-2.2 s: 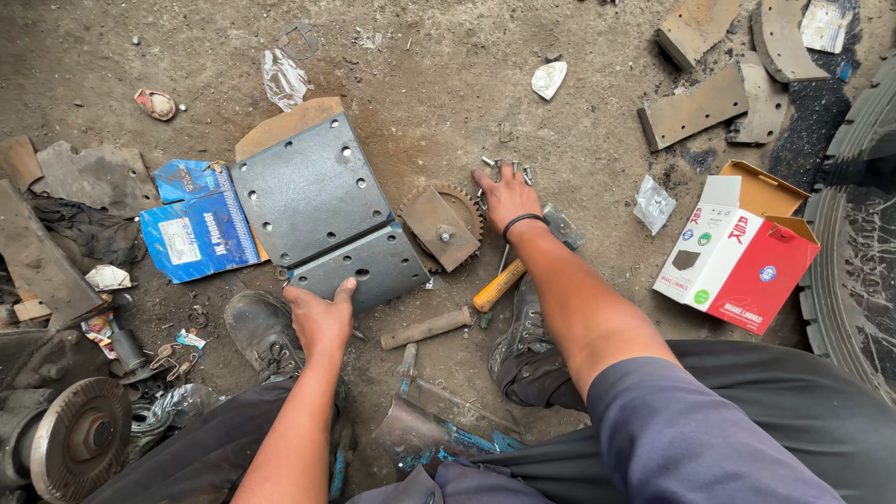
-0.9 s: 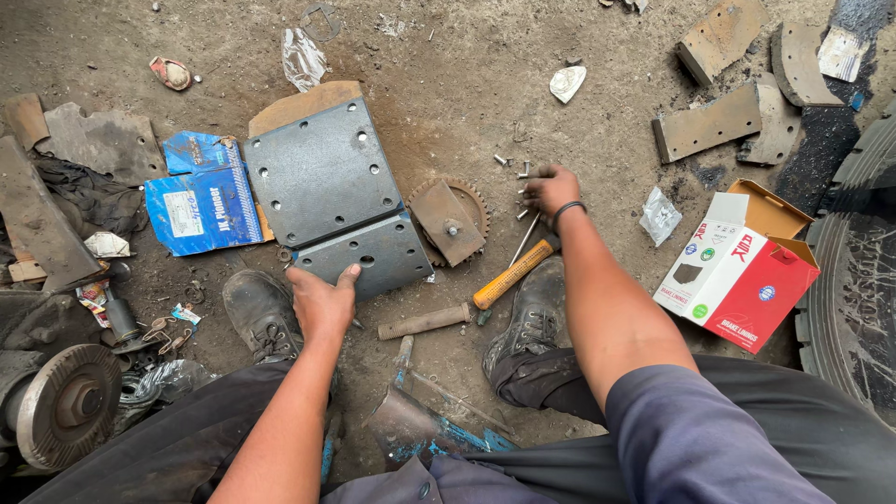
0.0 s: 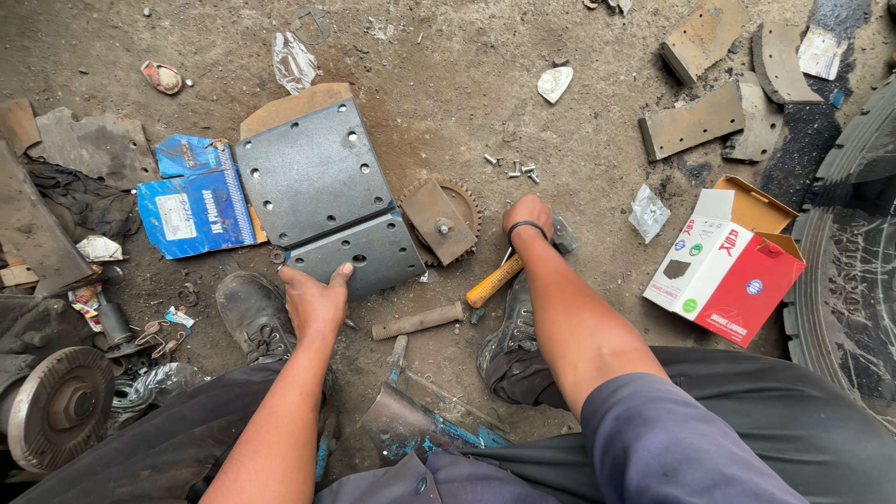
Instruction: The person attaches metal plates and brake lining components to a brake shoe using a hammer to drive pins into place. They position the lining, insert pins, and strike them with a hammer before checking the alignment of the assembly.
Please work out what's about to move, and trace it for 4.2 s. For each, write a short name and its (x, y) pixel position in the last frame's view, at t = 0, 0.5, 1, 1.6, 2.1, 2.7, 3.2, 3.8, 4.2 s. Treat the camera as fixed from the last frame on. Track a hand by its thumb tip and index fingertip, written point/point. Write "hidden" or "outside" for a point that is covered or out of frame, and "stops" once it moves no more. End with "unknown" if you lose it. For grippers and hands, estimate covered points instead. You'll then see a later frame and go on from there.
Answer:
curved brake shoe with grey linings: (325, 199) (327, 194) (350, 191) (358, 190) (353, 193) (353, 189) (355, 184) (345, 185) (344, 185)
handful of small metal rivets: (504, 182) (483, 182) (380, 290) (354, 280) (355, 268) (348, 275) (344, 271) hidden hidden
left hand: (350, 267)/(296, 273) (347, 260)/(295, 266) (331, 257)/(324, 257) (340, 259)/(334, 257) (337, 263)/(332, 261) (336, 256)/(332, 255) (345, 278)/(320, 247) (325, 272)/(315, 260) (322, 272)/(312, 261)
right hand: (518, 212)/(523, 211) (484, 164)/(482, 170) (365, 285)/(370, 284) (347, 283)/(350, 279) (347, 272)/(349, 269) (339, 277)/(345, 271) (335, 274)/(350, 265) (426, 233)/(440, 226) (412, 246)/(424, 245)

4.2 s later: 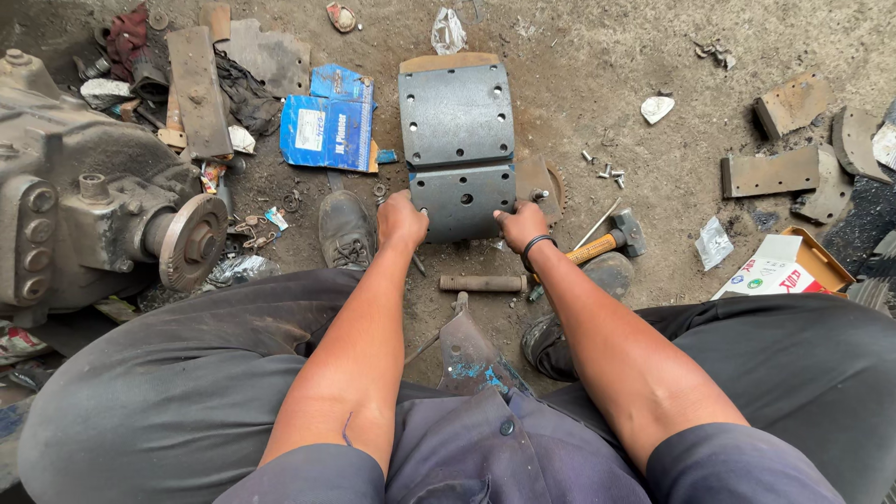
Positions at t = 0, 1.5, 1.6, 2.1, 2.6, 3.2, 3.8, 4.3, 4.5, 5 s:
left hand: (422, 211)/(414, 202) (425, 214)/(411, 202) (425, 215)/(412, 203) (425, 211)/(412, 197) (426, 212)/(414, 202) (423, 210)/(412, 203) (418, 210)/(416, 207) (428, 205)/(417, 203) (438, 202)/(413, 193) (456, 199)/(407, 186)
right hand: (496, 212)/(503, 217) (496, 216)/(509, 219) (495, 215)/(511, 217) (499, 218)/(512, 221) (500, 218)/(513, 217) (500, 214)/(513, 214) (509, 216)/(507, 207) (544, 205)/(533, 202) (546, 205)/(538, 200) (525, 186)/(527, 194)

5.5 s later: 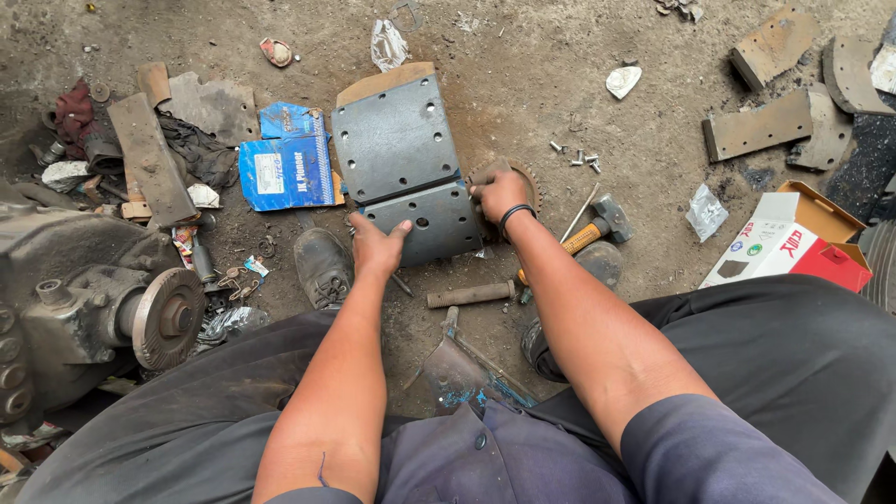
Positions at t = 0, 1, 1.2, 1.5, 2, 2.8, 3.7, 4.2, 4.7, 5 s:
curved brake shoe with grey linings: (405, 165) (381, 171) (380, 171) (383, 172) (389, 171) stops
left hand: (407, 225)/(364, 220) (387, 230)/(346, 222) (388, 229)/(337, 221) (390, 227)/(344, 222) (392, 223)/(349, 223) (392, 225)/(351, 228) stops
right hand: (470, 191)/(471, 190) (443, 190)/(442, 209) (438, 193)/(446, 216) (444, 186)/(448, 211) (447, 183)/(450, 206) (444, 177)/(442, 189) (460, 200)/(452, 199) (453, 201)/(445, 202) stops

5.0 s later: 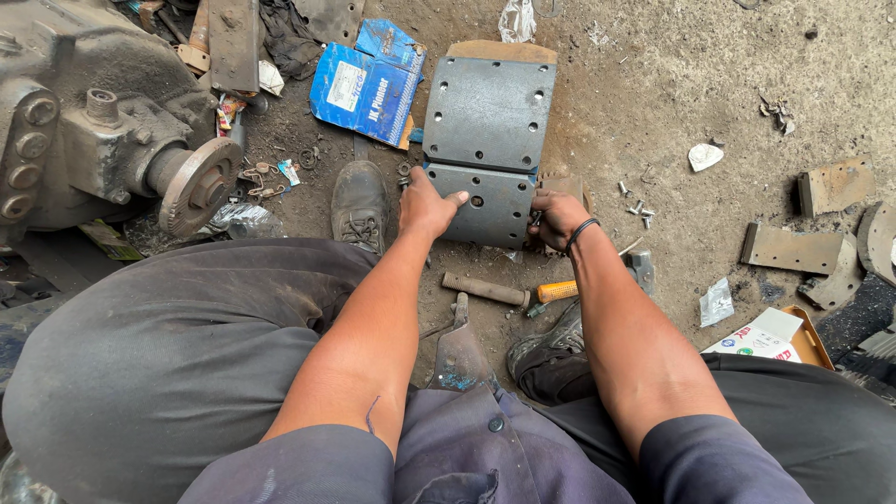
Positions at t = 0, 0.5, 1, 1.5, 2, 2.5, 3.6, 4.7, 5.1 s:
right hand: (525, 201)/(523, 198) (520, 203)/(516, 197) (526, 181)/(514, 202) (531, 178)/(516, 200) (528, 179)/(514, 195) (530, 179)/(516, 193) (531, 178)/(516, 194) (527, 178)/(516, 201) (534, 174)/(519, 196)

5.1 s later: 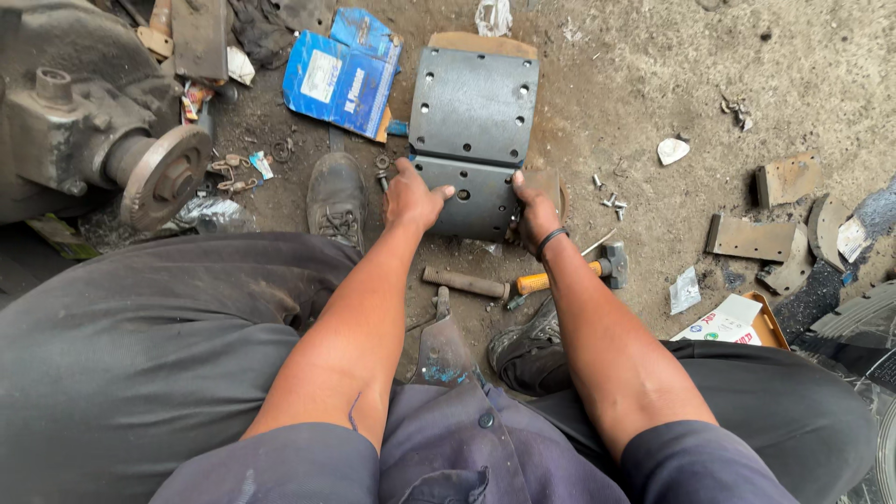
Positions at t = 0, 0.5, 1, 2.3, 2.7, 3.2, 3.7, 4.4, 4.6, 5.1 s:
curved brake shoe with grey linings: (470, 136) (480, 142) (587, 138) (564, 80) (516, 136) (518, 169) (513, 170) (507, 168) (503, 154) (511, 159)
left hand: (450, 189)/(405, 171) (450, 168)/(430, 165) (620, 159)/(576, 139) (541, 94)/(564, 89) (492, 134)/(505, 135) (494, 149)/(470, 158) (492, 147)/(464, 153) (479, 141)/(473, 144) (473, 140)/(477, 140) (490, 138)/(466, 147)
right hand: (518, 172)/(502, 195) (528, 173)/(521, 203) (644, 180)/(594, 164) (726, 245)/(667, 259) (604, 224)/(596, 263) (561, 230)/(553, 266) (557, 230)/(548, 258) (553, 226)/(545, 262) (557, 219)/(552, 254) (556, 225)/(546, 258)

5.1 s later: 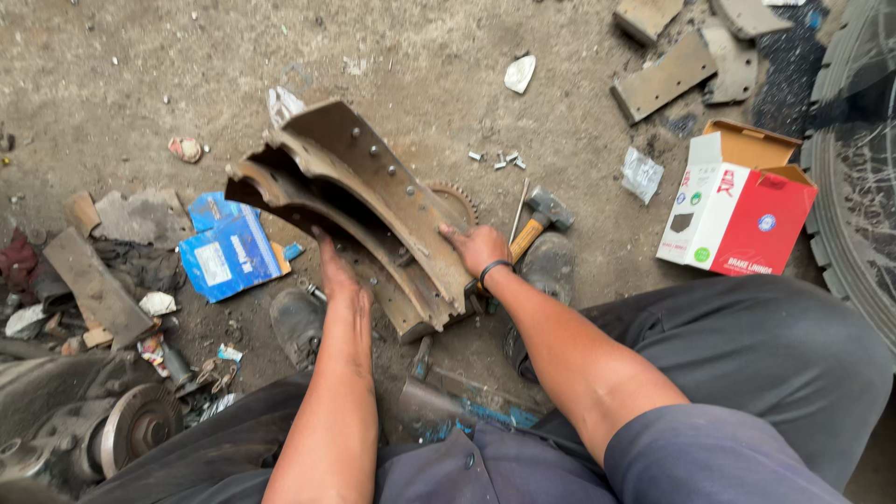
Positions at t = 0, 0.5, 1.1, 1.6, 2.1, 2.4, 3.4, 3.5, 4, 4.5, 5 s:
curved brake shoe with grey linings: (361, 217) (392, 223) (397, 245) (385, 278) (397, 253) (387, 237) (379, 235) stops
left hand: (316, 228)/(333, 232) (323, 215)/(347, 222) (274, 139)/(221, 108) (406, 217)/(251, 106) (396, 182)/(327, 141) (344, 190)/(267, 155) (314, 175)/(257, 163) (313, 175)/(251, 164) (296, 188)/(259, 186) (291, 189)/(256, 193) (288, 189)/(256, 201)
right hand: (442, 230)/(468, 255) (284, 45)/(329, 78) (299, 153)/(322, 133) (316, 109)/(331, 116) (506, 203)/(500, 209) (491, 255)/(498, 267) (490, 249)/(478, 250) (487, 247)/(475, 249) (479, 235)/(461, 244) (495, 235)/(468, 239) (508, 237)/(497, 239)

